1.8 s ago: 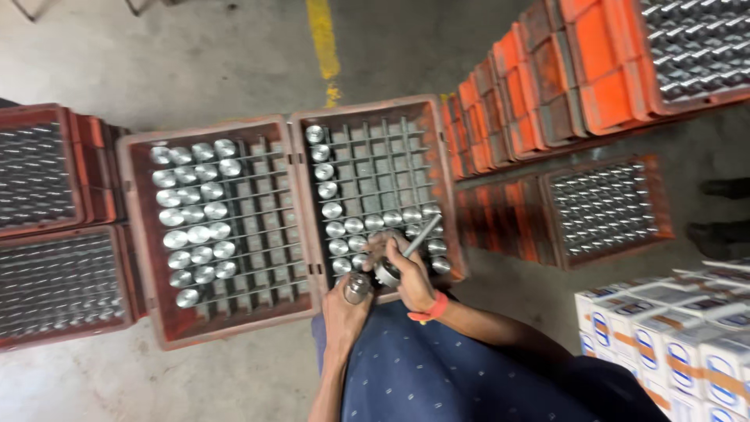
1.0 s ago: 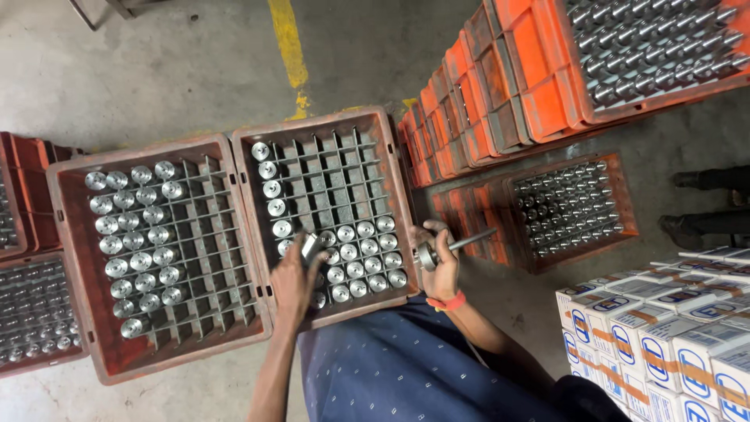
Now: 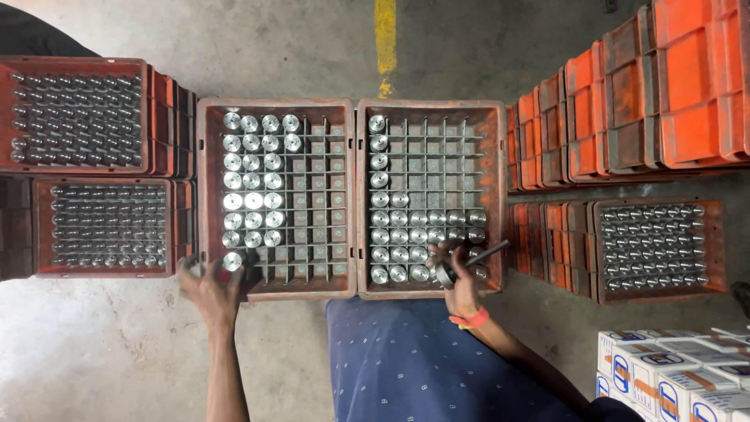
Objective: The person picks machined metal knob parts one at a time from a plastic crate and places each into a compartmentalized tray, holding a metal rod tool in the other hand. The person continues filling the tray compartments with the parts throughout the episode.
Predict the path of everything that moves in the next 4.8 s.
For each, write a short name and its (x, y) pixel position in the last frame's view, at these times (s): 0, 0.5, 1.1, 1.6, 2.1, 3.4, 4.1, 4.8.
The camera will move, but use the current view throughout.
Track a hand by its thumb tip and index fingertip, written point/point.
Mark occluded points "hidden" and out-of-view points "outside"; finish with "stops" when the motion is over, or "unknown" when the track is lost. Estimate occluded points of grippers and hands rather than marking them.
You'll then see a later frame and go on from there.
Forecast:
metal rod tool with round head: (464, 265) (442, 267) (475, 259) (499, 266) (471, 267) (470, 252) (497, 271) (452, 263)
machined metal knob: (232, 261) (378, 276) (443, 283) (417, 200) stops
machined metal knob: (272, 238) (272, 238) (272, 238) (272, 238) (272, 238) (428, 273) (437, 198) (437, 198)
machined metal knob: (252, 238) (252, 238) (252, 238) (252, 238) (252, 238) (252, 238) (252, 238) (245, 265)
left hand: (244, 266)/(220, 256) (391, 279)/(382, 273) (445, 299)/(435, 270) (392, 234)/(400, 207) (283, 239)/(264, 222) (437, 284)/(420, 259) (336, 241)/(335, 227) (264, 262)/(243, 247)
right hand: (459, 249)/(442, 247) (435, 250)/(419, 253) (474, 243)/(455, 245) (498, 246)/(482, 244) (467, 247)/(451, 245) (470, 233)/(453, 235) (497, 247)/(479, 245) (447, 244)/(431, 246)

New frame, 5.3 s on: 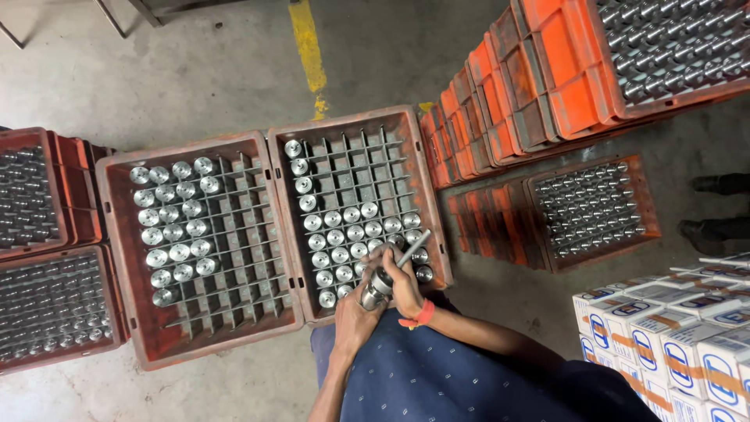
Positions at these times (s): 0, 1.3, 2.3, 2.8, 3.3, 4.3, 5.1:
metal rod tool with round head: (397, 265) (444, 261) (394, 267) (443, 244) (473, 254) (420, 268) (412, 269)
machined metal knob: (374, 295) (388, 206) stops
machined metal knob: (163, 297) (165, 296) (374, 297) (401, 273) (407, 202) stops
machined metal knob: (205, 266) (205, 266) (205, 266) (205, 266) (205, 266) (197, 311) (389, 298)
left hand: (384, 304)/(375, 285) (184, 289)/(149, 279) (388, 303)/(375, 289) (414, 284)/(393, 257) (395, 228)/(395, 209) (223, 299)/(197, 291) (401, 306)/(390, 286)
right hand: (387, 250)/(375, 258) (439, 239)/(426, 244) (386, 252)/(375, 262) (439, 226)/(423, 230) (472, 231)/(454, 233) (410, 250)/(396, 254) (400, 256)/(388, 265)

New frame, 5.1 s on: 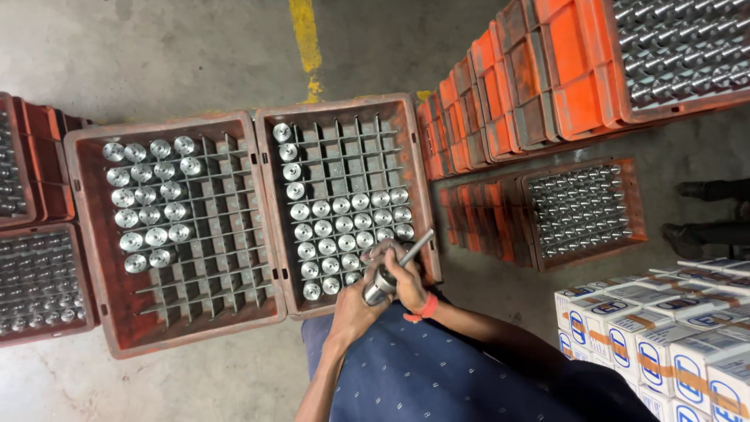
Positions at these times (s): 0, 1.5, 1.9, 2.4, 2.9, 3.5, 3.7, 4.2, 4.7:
metal rod tool with round head: (401, 263) (423, 254) (397, 260) (399, 265) (453, 236) (447, 263) (446, 263) (403, 252) (385, 258)
machined metal knob: (376, 291) (315, 187) stops
machined metal knob: (159, 258) (163, 253) (191, 282) (376, 289) (356, 244) (337, 184) stops
machined metal knob: (135, 264) (135, 264) (135, 264) (135, 264) (135, 264) (135, 264) (135, 264) (129, 267) (332, 287)
left hand: (388, 299)/(377, 278) (188, 242)/(160, 233) (202, 268)/(200, 267) (384, 300)/(378, 273) (368, 247)/(347, 227) (291, 224)/(286, 202) (184, 258)/(155, 240) (155, 261)/(121, 254) (351, 285)/(339, 279)
right hand: (389, 249)/(377, 258) (417, 235)/(407, 235) (389, 243)/(374, 247) (388, 249)/(374, 256) (455, 216)/(436, 216) (447, 242)/(428, 242) (444, 240)/(425, 242) (396, 232)/(381, 236) (377, 242)/(362, 250)

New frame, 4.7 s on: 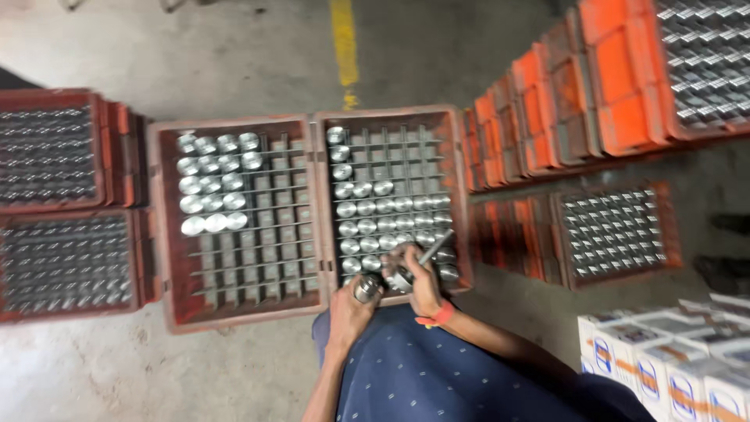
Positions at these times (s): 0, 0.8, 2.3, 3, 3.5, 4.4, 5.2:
metal rod tool with round head: (417, 264) (490, 251) (436, 272) (430, 269) (501, 246) (475, 268) (417, 270)
machined metal knob: (367, 287) (389, 219) (401, 185) stops
machined metal knob: (236, 220) (236, 220) (228, 268) (405, 288) (396, 227) (420, 184) (420, 184)
machined metal knob: (193, 226) (193, 226) (193, 226) (193, 226) (193, 226) (193, 226) (339, 284)
left hand: (382, 288)/(370, 282) (396, 230)/(380, 203) (237, 266)/(214, 243) (412, 295)/(404, 266) (398, 235)/(385, 223) (209, 229)/(158, 204) (360, 282)/(350, 280)
right hand: (411, 248)/(395, 255) (496, 230)/(479, 229) (429, 252)/(413, 254) (422, 252)/(409, 259) (505, 224)/(487, 224) (473, 247)/(456, 248) (411, 252)/(396, 260)

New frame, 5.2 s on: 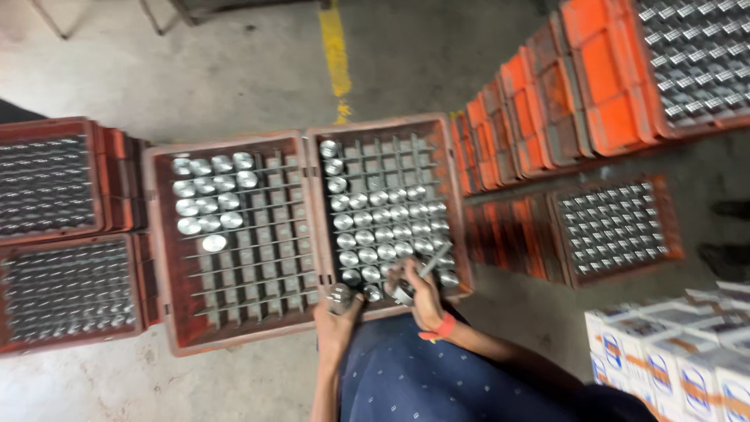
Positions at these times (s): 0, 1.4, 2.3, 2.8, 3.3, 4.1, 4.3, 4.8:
metal rod tool with round head: (417, 278) (494, 277) (443, 274) (412, 271) (438, 259) (481, 276) (473, 280) (444, 280)
machined metal knob: (340, 297) (434, 189) stops
machined metal knob: (214, 243) (214, 243) (189, 286) (389, 301) (410, 287) (356, 181) stops
machined metal knob: (231, 219) (231, 219) (231, 219) (231, 219) (231, 219) (231, 219) (231, 219) (222, 238)
left hand: (361, 293)/(352, 291) (358, 227)/(343, 217) (219, 271)/(195, 268) (398, 311)/(387, 300) (417, 301)/(403, 279) (287, 214)/(246, 198) (246, 223)/(206, 202) (238, 239)/(209, 226)
right hand: (411, 260)/(396, 269) (499, 254)/(481, 252) (435, 253)/(420, 256) (406, 256)/(392, 264) (432, 240)/(416, 246) (481, 254)/(459, 253) (473, 256)/(453, 257) (438, 258)/(421, 259)

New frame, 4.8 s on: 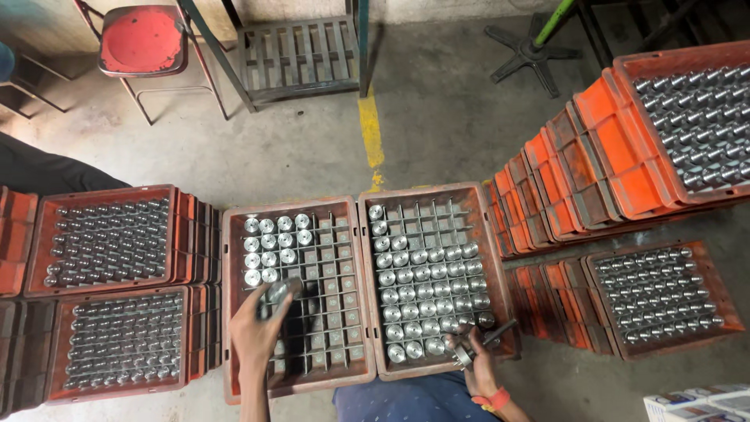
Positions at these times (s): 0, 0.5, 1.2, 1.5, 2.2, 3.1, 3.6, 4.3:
metal rod tool with round head: (480, 345) (446, 325) (508, 305) (537, 321) (505, 337) (454, 336) (478, 341) (551, 346)
machined metal knob: (279, 292) (407, 352) (420, 314) (410, 245) stops
machined metal knob: (270, 275) (270, 275) (270, 275) (270, 275) (270, 275) (409, 365) (449, 361) (420, 246)
left hand: (288, 295)/(264, 282) (417, 355)/(404, 351) (431, 317)/(409, 299) (408, 252)/(398, 229) (272, 279)/(255, 264) (422, 361)/(410, 354) (456, 368)/(449, 345) (411, 255)/(410, 239)
right hand: (473, 321)/(456, 322) (438, 309)/(422, 316) (507, 281)/(489, 281) (539, 295)/(519, 293) (499, 314)/(481, 314) (447, 319)/(433, 325) (468, 324)/(454, 329) (553, 324)/(534, 322)

